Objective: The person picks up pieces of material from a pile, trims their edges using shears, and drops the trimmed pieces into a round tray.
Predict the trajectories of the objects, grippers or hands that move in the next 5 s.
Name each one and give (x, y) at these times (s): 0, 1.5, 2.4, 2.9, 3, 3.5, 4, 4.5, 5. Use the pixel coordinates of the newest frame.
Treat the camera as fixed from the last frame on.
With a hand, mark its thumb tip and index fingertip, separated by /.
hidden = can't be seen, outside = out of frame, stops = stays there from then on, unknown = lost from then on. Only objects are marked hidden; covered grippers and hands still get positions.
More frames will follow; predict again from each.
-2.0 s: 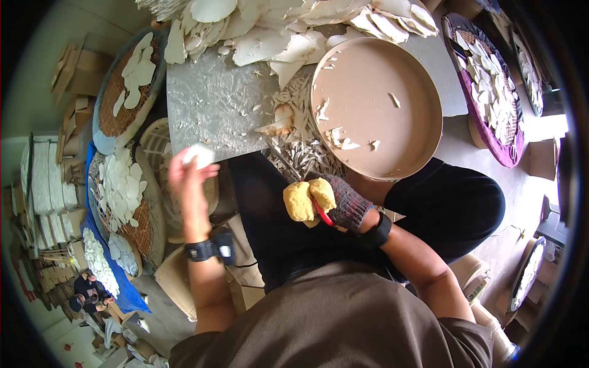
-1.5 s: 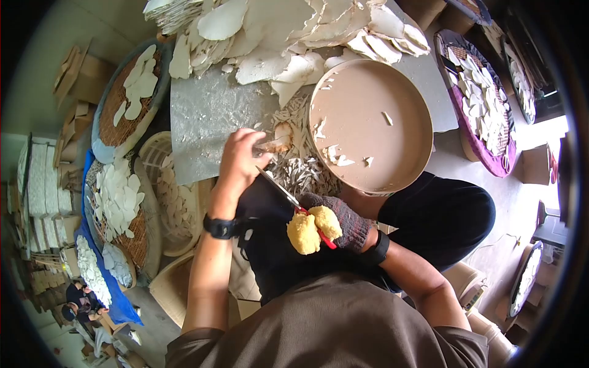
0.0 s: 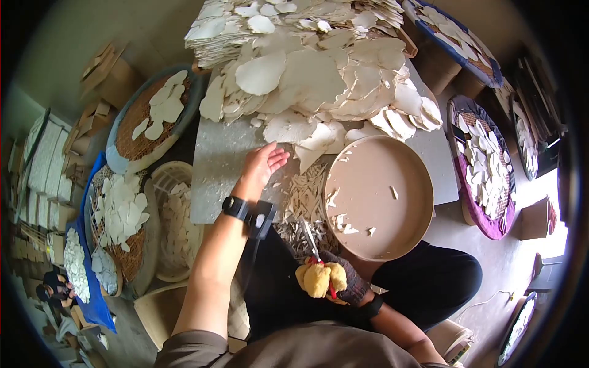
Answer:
red shears with yellow padded handles: (318, 262) (325, 255) (315, 263) (312, 261) (311, 261) (308, 262) (301, 261) (304, 251) (307, 235)
large white slice: (287, 128) (287, 217) (290, 212) (293, 212) (290, 215) (274, 226) (269, 203) (284, 206) (287, 199)
left hand: (274, 142)/(277, 146) (269, 224)/(253, 203) (276, 219)/(260, 189) (274, 218)/(277, 201) (267, 219)/(271, 204) (252, 215)/(249, 214) (252, 207)/(253, 210) (270, 211)/(268, 212) (274, 202)/(273, 203)
right hand: (317, 287)/(311, 263) (317, 285)/(314, 263) (314, 284)/(306, 272) (312, 281)/(310, 270) (313, 281)/(311, 268) (311, 276)/(311, 255) (303, 282)/(293, 266) (304, 270)/(293, 257) (302, 270)/(297, 250)

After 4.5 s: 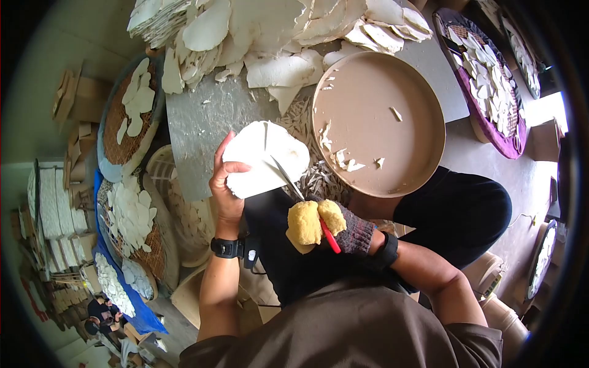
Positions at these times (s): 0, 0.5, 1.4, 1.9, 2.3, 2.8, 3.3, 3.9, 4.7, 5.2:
red shears with yellow padded handles: (306, 204) (302, 185) (332, 201) (325, 199) (326, 196) (325, 206) (330, 211) (327, 217) (327, 198) (324, 200)
large white slice: (265, 159) (267, 150) (291, 193) (275, 173) (278, 167) (274, 160) (265, 184) (270, 187) (288, 173) (288, 182)
left hand: (252, 168)/(251, 171) (255, 157)/(254, 158) (275, 203)/(266, 171) (282, 178)/(275, 168) (288, 176)/(278, 159) (275, 170)/(257, 147) (262, 181)/(264, 178) (258, 178)/(256, 168) (285, 190)/(269, 171) (284, 199)/(274, 176)
right hand: (310, 225)/(295, 214) (307, 228)/(295, 205) (333, 222)/(322, 209) (321, 227)/(317, 209) (322, 227)/(314, 208) (323, 235)/(319, 220) (334, 244)/(323, 221) (328, 243)/(319, 224) (320, 225)/(316, 207) (318, 227)/(315, 204)

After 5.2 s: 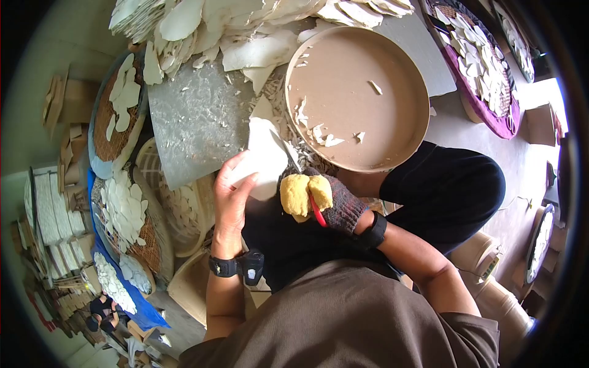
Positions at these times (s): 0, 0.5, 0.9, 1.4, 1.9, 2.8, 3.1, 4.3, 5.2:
red shears with yellow padded handles: (301, 177) (299, 178) (324, 173) (327, 174) (312, 196) (307, 189) (313, 169) (292, 178) (283, 240)
large white slice: (262, 159) (261, 174) (285, 162) (285, 171) (180, 175) hidden hidden hidden hidden
white slice fragment with brown mark: (262, 109) (262, 109) (262, 109) (262, 109) (262, 109) (234, 128) (271, 149) (276, 131) (275, 128)
left hand: (259, 176)/(249, 155) (254, 186)/(249, 164) (275, 176)/(273, 151) (275, 180)/(278, 155) (173, 188)/(174, 178) (222, 145)/(225, 140) (259, 159)/(254, 147) (252, 150)/(252, 138) (273, 148)/(256, 121)
right hand: (297, 204)/(292, 181) (297, 206)/(291, 189) (316, 209)/(314, 180) (318, 213)/(315, 187) (312, 220)/(310, 201) (310, 219)/(304, 195) (310, 207)/(305, 179) (295, 209)/(283, 188) (288, 253)/(277, 230)

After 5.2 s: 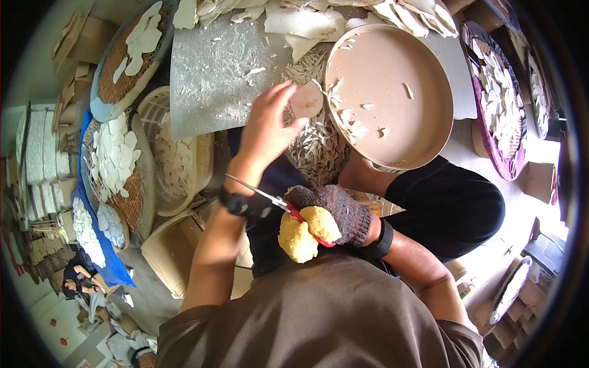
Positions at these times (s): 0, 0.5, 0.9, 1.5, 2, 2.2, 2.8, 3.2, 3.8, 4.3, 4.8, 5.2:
red shears with yellow padded handles: (294, 214) (301, 202) (301, 199) (310, 181) (330, 154) (327, 157) (321, 164) (323, 160) (319, 164) (314, 172) (346, 155) (350, 163)
white slice fragment with brown mark: (306, 99) (200, 142) hidden hidden hidden hidden hidden hidden hidden hidden hidden hidden
small white scrap: hidden hidden hidden (243, 15) (297, 104) (307, 120) (301, 121) (303, 119) hidden hidden hidden hidden
small white chip: hidden hidden hidden hidden (249, 49) (249, 49) (249, 49) (249, 49) (249, 49) (246, 50) (323, 104) (342, 112)
left hand: (302, 118)/(293, 86) (193, 151)/(198, 144) (163, 192)/(168, 184) (243, 16)/(244, 12) (295, 106)/(293, 100) (303, 121)/(301, 114) (296, 119)/(292, 112) (299, 122)/(298, 117) (165, 135)/(161, 130) (246, 53)/(240, 50) (320, 108)/(321, 102) (335, 111)/(332, 104)
right hand: (297, 230)/(290, 203) (301, 220)/(297, 201) (305, 217)/(295, 197) (313, 191)/(303, 173) (324, 184)/(320, 162) (319, 188)/(317, 163) (316, 191)/(317, 173) (314, 191)/(312, 170) (318, 192)/(318, 169) (316, 196)/(315, 173) (333, 188)/(336, 161) (337, 189)/(343, 164)

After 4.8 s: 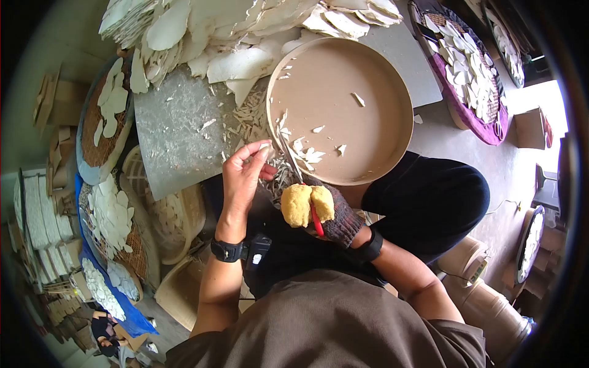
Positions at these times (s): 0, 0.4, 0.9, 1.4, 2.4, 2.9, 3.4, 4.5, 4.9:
red shears with yellow padded handles: (303, 186) (308, 192) (300, 200) (290, 210) (294, 194) (274, 190) (276, 187) (276, 190) (275, 193)
small white chip: (266, 146) (284, 149) (218, 169) hidden hidden hidden hidden hidden hidden
small brown-edged white piece: hidden hidden hidden hidden (222, 125) (244, 157) (239, 159) (248, 169) (240, 161)
left hand: (265, 150)/(268, 142) (280, 148)/(277, 142) (210, 165)/(211, 159) (208, 130)/(207, 126) (219, 137)/(217, 124) (237, 167)/(232, 152) (239, 161)/(236, 152) (244, 169)/(244, 156) (237, 163)/(233, 156)
right hand: (297, 219)/(295, 193) (301, 220)/(302, 195) (301, 228)/(301, 205) (293, 232)/(291, 212) (294, 226)/(289, 200) (275, 220)/(266, 206) (276, 218)/(268, 203) (277, 220)/(269, 207) (276, 221)/(271, 207)

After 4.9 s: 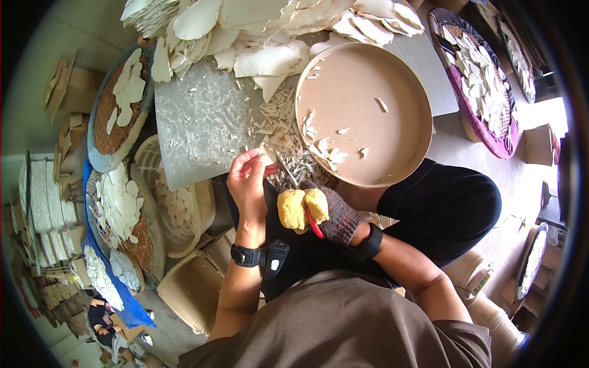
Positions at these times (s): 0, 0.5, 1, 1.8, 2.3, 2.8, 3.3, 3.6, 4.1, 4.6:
red shears with yellow padded handles: (298, 190) (297, 194) (283, 231) (295, 214) (295, 202) (301, 201) (298, 199) (294, 194) (294, 200) (293, 211)
stack of large white slices: (239, 15) (239, 15) (239, 15) (239, 15) (239, 15) (240, 12) (241, 12) (224, 41) (236, 57) (236, 57)
oblong white slice: (161, 62) (161, 62) (161, 62) (161, 62) (161, 62) (161, 62) (161, 62) (176, 93) (194, 112) (183, 112)
left hand: (264, 157)/(259, 150) (261, 159)/(262, 154) (255, 150)/(253, 141) (174, 243)/(165, 234) (189, 59)/(181, 23) (189, 61)/(179, 21) (182, 51)/(175, 24) (218, 83)/(204, 52) (188, 112)/(182, 101) (186, 127)/(177, 121)
right hand: (297, 218)/(293, 205) (297, 221)/(295, 205) (285, 249)/(277, 223) (299, 230)/(288, 217) (299, 219)/(289, 204) (305, 210)/(294, 204) (303, 211)/(295, 203) (297, 203)/(287, 198) (294, 215)/(288, 206) (297, 205)/(285, 209)

